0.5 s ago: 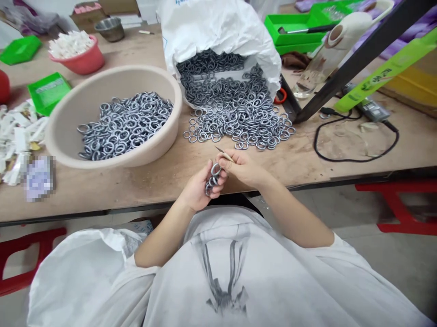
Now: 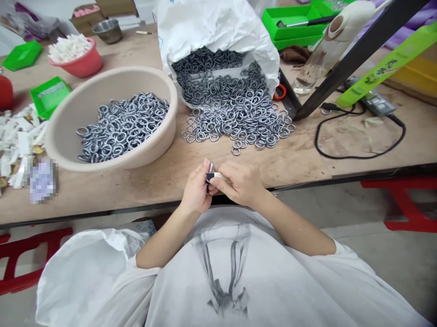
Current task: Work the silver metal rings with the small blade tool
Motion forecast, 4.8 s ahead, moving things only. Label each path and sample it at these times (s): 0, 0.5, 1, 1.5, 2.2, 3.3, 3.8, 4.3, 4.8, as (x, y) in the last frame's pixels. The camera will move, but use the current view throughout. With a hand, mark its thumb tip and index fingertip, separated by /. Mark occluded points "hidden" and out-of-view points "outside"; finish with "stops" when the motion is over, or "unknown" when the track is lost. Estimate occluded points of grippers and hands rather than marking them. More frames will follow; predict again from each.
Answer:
small blade tool with pale handle: (215, 175) (228, 139) (191, 142) (219, 153) (218, 154) (224, 168) (225, 153) (213, 137) (227, 163)
small bunch of silver metal rings: (210, 176) (208, 180) (186, 183) (212, 172) (216, 184) (211, 178) (218, 189) (194, 183) (212, 179)
left hand: (214, 157)/(211, 175) (208, 162)/(207, 181) (187, 160)/(183, 181) (213, 160)/(214, 172) (219, 173)/(220, 190) (215, 164)/(213, 178) (218, 174)/(215, 190) (198, 171)/(203, 169) (220, 170)/(218, 176)
right hand: (211, 180)/(220, 182) (223, 142)/(227, 153) (193, 140)/(194, 139) (210, 156)/(218, 166) (215, 154)/(224, 162) (220, 170)/(226, 177) (221, 154)/(231, 168) (209, 142)/(210, 147) (216, 163)/(212, 168)

